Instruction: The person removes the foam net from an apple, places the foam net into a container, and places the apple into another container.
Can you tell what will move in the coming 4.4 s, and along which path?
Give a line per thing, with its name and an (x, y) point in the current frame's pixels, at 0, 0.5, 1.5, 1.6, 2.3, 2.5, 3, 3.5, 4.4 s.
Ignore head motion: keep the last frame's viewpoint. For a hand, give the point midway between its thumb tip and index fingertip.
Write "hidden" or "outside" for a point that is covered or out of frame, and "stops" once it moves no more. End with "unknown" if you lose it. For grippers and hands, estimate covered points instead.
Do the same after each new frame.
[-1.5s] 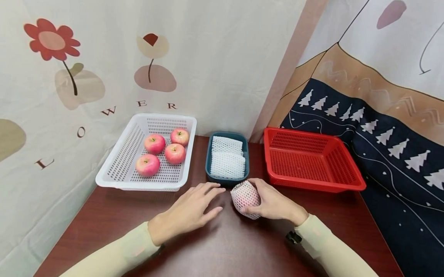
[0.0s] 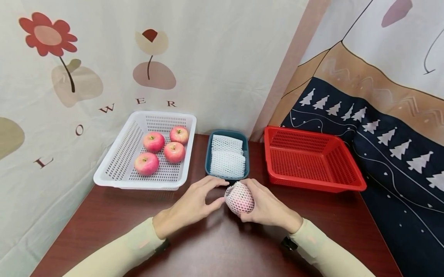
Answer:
red apple: (240, 199) (238, 199) (236, 197) (235, 197) (233, 197) (233, 197) (232, 188) (228, 182) (225, 183)
white foam net: (239, 198) (238, 199) (238, 197) (238, 197) (237, 199) (237, 198) (238, 189) (237, 183) (242, 180)
right hand: (233, 200) (228, 200) (230, 196) (231, 197) (235, 203) (236, 200) (237, 191) (237, 182) (245, 176)

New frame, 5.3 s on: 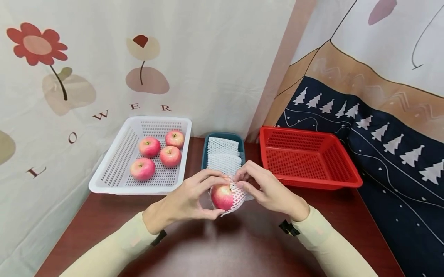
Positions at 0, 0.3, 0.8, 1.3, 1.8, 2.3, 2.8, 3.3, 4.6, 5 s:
red apple: (224, 197) (224, 198) (225, 203) (224, 201) (224, 202) (221, 193) (219, 184) (215, 176) (202, 171) (202, 171)
white foam net: (237, 197) (238, 199) (239, 203) (238, 201) (238, 203) (236, 196) (237, 188) (239, 186) (227, 156) (223, 156)
left hand: (220, 200) (220, 202) (221, 207) (221, 204) (221, 205) (217, 197) (212, 188) (207, 179) (195, 175) (196, 173)
right hand: (230, 186) (228, 188) (231, 191) (230, 187) (230, 194) (229, 186) (230, 179) (235, 184) (233, 146) (223, 139)

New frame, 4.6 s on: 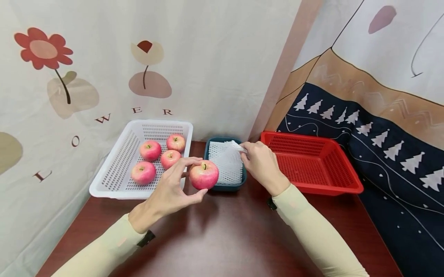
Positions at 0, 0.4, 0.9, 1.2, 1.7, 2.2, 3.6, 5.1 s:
red apple: (204, 175) (203, 174) (201, 173) (200, 173) (197, 170) (194, 169) (177, 161) (169, 173)
left hand: (197, 179) (197, 177) (194, 176) (194, 175) (191, 172) (189, 170) (172, 160) (162, 173)
right hand: (235, 150) (225, 144) (216, 163) (213, 171) (216, 171) (219, 169) (236, 174) (265, 169)

